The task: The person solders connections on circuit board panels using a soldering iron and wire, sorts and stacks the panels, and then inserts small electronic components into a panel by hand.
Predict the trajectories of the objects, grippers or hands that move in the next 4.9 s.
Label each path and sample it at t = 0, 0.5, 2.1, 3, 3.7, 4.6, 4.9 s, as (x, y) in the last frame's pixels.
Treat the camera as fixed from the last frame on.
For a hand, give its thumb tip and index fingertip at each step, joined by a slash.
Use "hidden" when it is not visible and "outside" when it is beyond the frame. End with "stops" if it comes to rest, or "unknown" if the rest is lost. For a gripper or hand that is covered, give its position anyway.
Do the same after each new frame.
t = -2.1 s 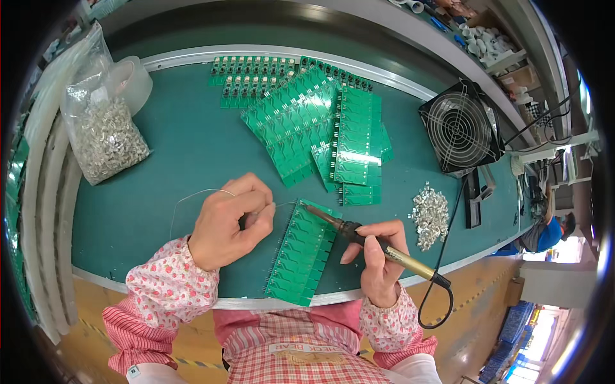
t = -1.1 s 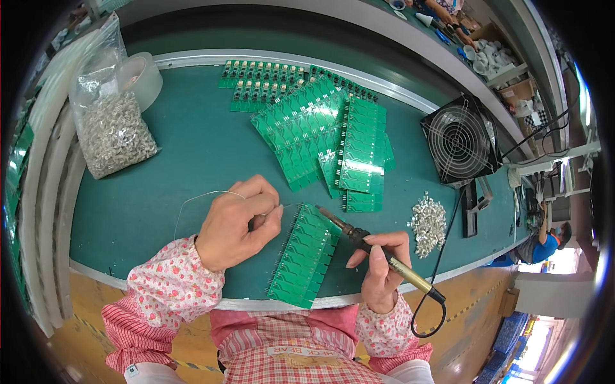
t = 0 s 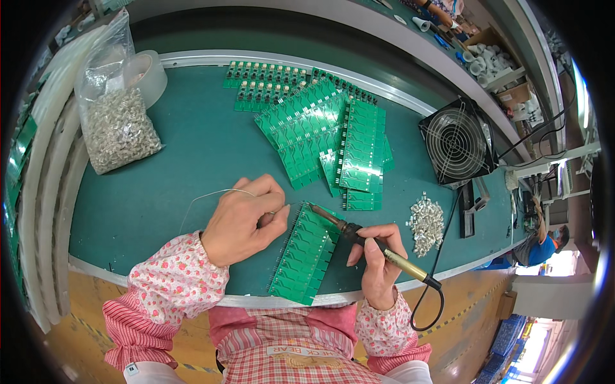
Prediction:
soldering iron: (371, 244) (379, 247) (368, 256) (369, 254) (367, 256) (366, 264) (365, 263)
right hand: (367, 240)/(363, 233) (381, 242)/(374, 236) (364, 252)/(359, 245) (365, 249)/(360, 241) (363, 251)/(359, 244) (361, 260)/(357, 253) (358, 260)/(356, 254)

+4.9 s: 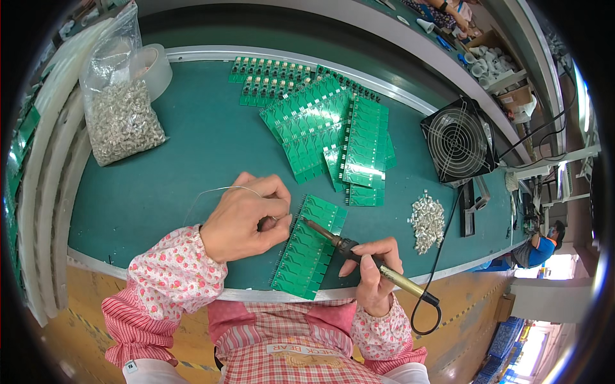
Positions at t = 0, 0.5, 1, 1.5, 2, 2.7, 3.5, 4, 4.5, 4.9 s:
left hand: (283, 224)/(262, 230) (284, 223)/(264, 229) (283, 221)/(263, 228) (291, 223)/(276, 227) (288, 224)/(274, 226) (287, 228)/(271, 229) (287, 232)/(267, 232) (288, 233)/(270, 232) stops
right hand: (360, 256)/(358, 249) (361, 256)/(359, 249) (370, 255)/(366, 248) (366, 254)/(361, 247) (371, 248)/(364, 243) (376, 264)/(368, 256) (365, 264)/(359, 258) (362, 265)/(358, 258) (370, 266)/(364, 258) (364, 264)/(358, 256)

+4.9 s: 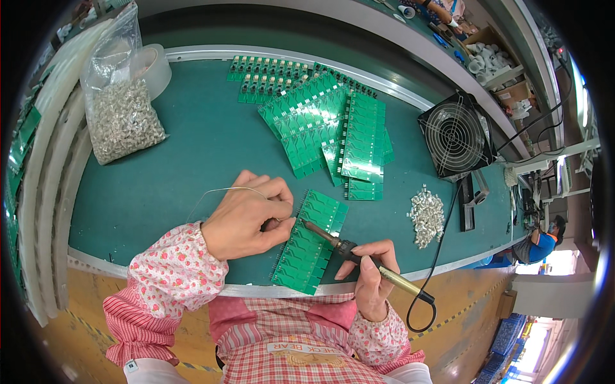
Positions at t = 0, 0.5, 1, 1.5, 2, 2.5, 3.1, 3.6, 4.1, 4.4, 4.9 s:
soldering iron: (365, 260) (364, 261) (364, 261) (372, 265) (363, 269) (360, 273) stops
right hand: (363, 258)/(357, 251) (363, 259)/(357, 252) (362, 260)/(357, 252) (375, 265)/(368, 258) (363, 266)/(356, 260) (357, 269)/(354, 263) (348, 273)/(350, 267) (347, 274)/(350, 269) (357, 270)/(355, 264) (350, 271)/(347, 263) (351, 271)/(348, 264)

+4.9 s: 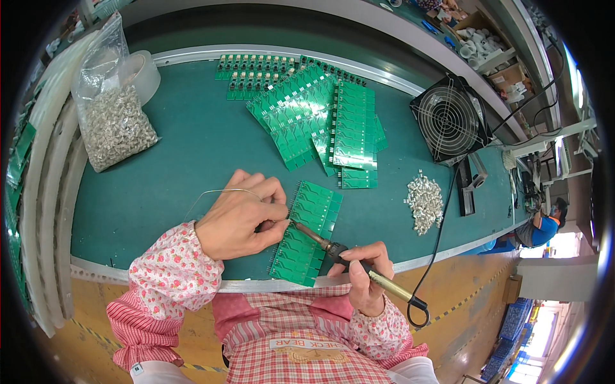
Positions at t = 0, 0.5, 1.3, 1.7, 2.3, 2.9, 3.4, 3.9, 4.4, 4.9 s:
thin solder wire: (234, 189) (227, 183) (198, 265) (193, 234) (198, 234) (200, 235) (200, 235) (201, 226) stops
left hand: (281, 228)/(271, 226) (273, 221)/(261, 221) (257, 269)/(245, 274) (250, 248)/(236, 258) (259, 249)/(245, 258) (262, 248)/(249, 258) (264, 250)/(250, 257) (265, 242)/(251, 252) stops
right hand: (349, 261)/(346, 254) (348, 262)/(348, 255) (338, 265)/(349, 254) (356, 263)/(358, 257) (345, 262)/(351, 261) (347, 262)/(351, 261) (346, 261)/(352, 261) (361, 257)/(362, 254) (353, 256)/(355, 253) (347, 259)/(351, 257)

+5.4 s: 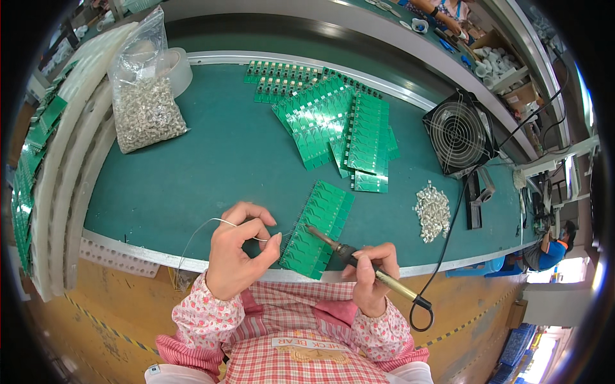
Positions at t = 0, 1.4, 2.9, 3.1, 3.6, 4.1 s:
right hand: (358, 258)/(361, 256) (352, 265)/(356, 266) (358, 260)/(359, 259) (357, 260)/(359, 259) (373, 265)/(371, 263) (360, 268)/(360, 268)

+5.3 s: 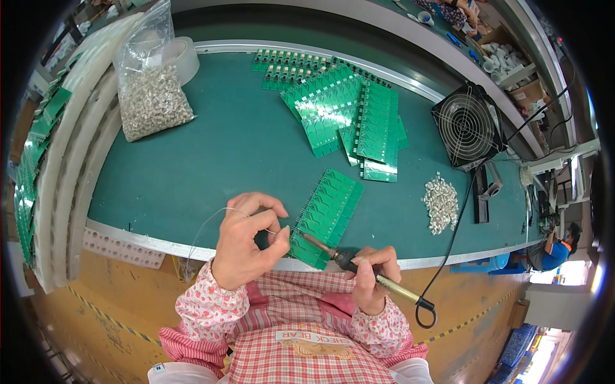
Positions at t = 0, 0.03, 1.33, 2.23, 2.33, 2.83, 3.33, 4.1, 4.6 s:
soldering iron: (365, 268) (367, 268) (372, 259) (344, 257) (347, 260) (386, 255) (372, 263) stops
thin solder wire: (228, 208) (228, 208) (230, 213) (255, 271) (247, 263) (218, 234) stops
left hand: (283, 236)/(268, 242) (283, 236)/(268, 242) (287, 234)/(270, 239) (312, 279)/(303, 275) (301, 273)/(288, 271) (275, 243)/(260, 251) (271, 239)/(253, 254) (275, 240)/(259, 254) (275, 239)/(258, 253)
right hand: (359, 260)/(362, 261) (360, 260)/(363, 260) (367, 247)/(364, 248) (325, 275)/(325, 262) (331, 279)/(328, 266) (356, 256)/(364, 247) (365, 257)/(368, 254) (363, 252)/(368, 250) (358, 254)/(363, 253)

